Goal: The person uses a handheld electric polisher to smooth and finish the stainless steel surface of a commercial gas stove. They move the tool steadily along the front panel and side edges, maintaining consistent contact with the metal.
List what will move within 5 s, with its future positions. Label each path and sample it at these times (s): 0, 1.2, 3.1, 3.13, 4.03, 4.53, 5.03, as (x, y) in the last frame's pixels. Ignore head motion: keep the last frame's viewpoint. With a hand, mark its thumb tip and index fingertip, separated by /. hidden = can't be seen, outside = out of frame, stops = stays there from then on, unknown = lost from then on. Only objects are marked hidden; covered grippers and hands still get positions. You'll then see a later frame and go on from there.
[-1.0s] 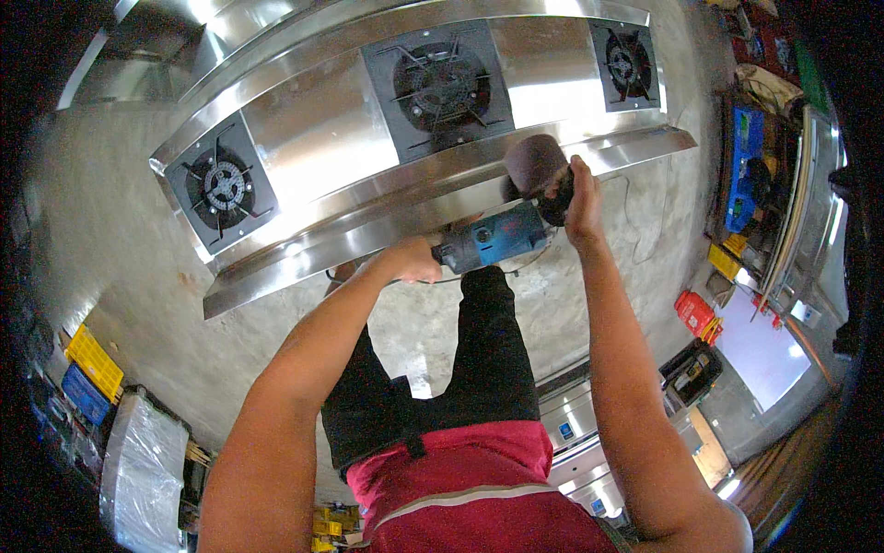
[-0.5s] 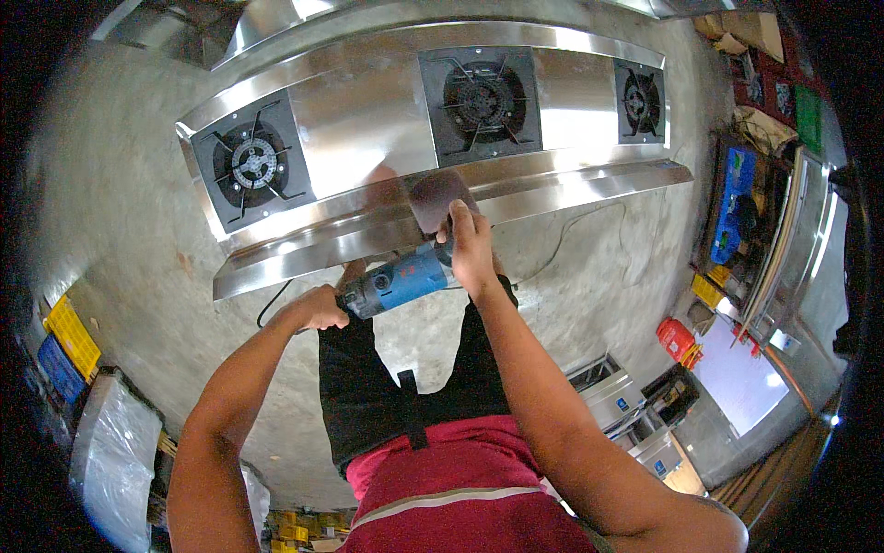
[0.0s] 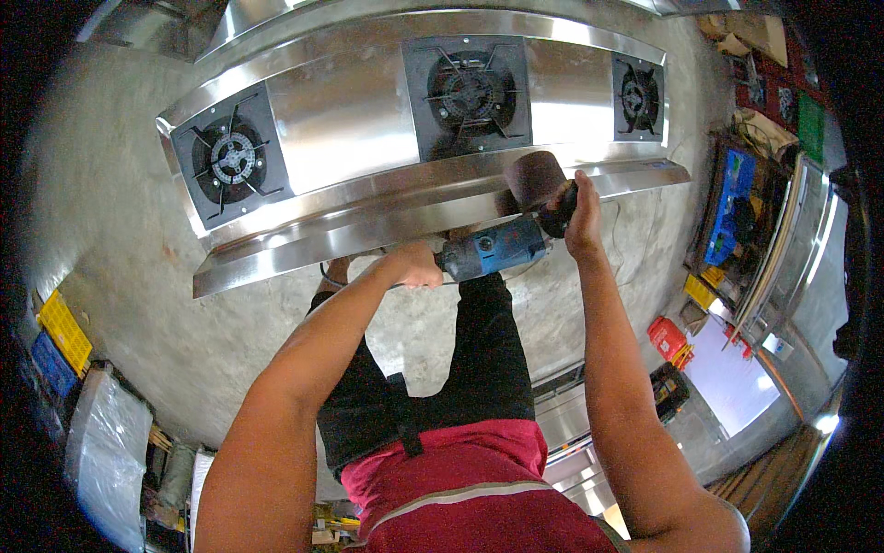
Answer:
blue electric polisher with abrasive drum: (508, 242) (506, 252) (386, 301) (401, 295) (536, 253) (539, 248) (670, 212)
left hand: (429, 285)/(418, 283) (428, 290)/(418, 285) (304, 348)/(297, 338) (320, 342)/(312, 333) (451, 295)/(436, 288) (456, 300)/(439, 293) (618, 238)/(604, 236)
right hand: (579, 173)/(563, 189) (585, 191)/(567, 211) (447, 247)/(426, 270) (469, 242)/(448, 260) (595, 206)/(583, 202) (604, 192)/(585, 215) (711, 179)/(700, 190)

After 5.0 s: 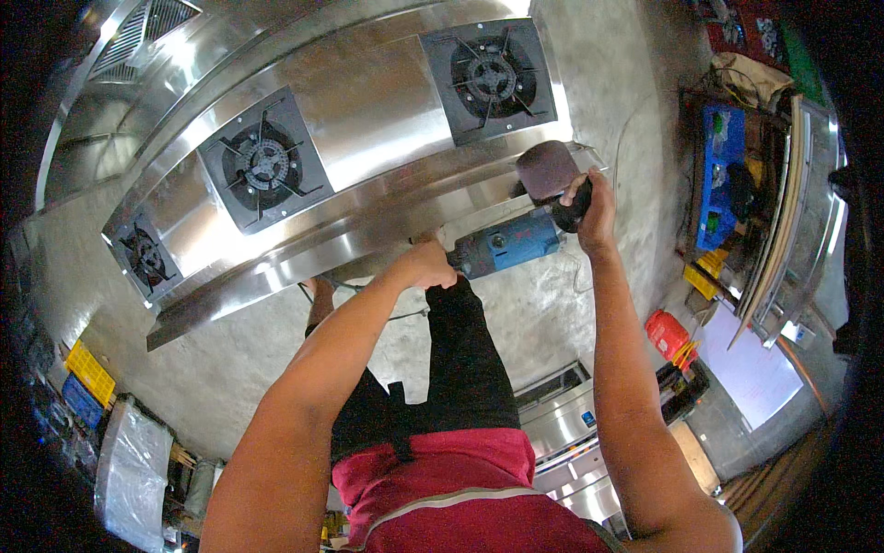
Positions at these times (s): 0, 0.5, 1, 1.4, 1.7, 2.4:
blue electric polisher with abrasive drum: (518, 238) (374, 291) (463, 261) (503, 246) (406, 291) (500, 246)
left hand: (442, 284)/(429, 281) (312, 338)/(304, 329) (384, 305)/(372, 297) (426, 286)/(418, 278) (338, 322)/(332, 308) (422, 285)/(414, 277)
right hand: (592, 170)/(571, 192) (425, 226)/(411, 253) (536, 196)/(515, 218) (584, 190)/(562, 210) (468, 250)/(451, 266) (583, 193)/(560, 210)

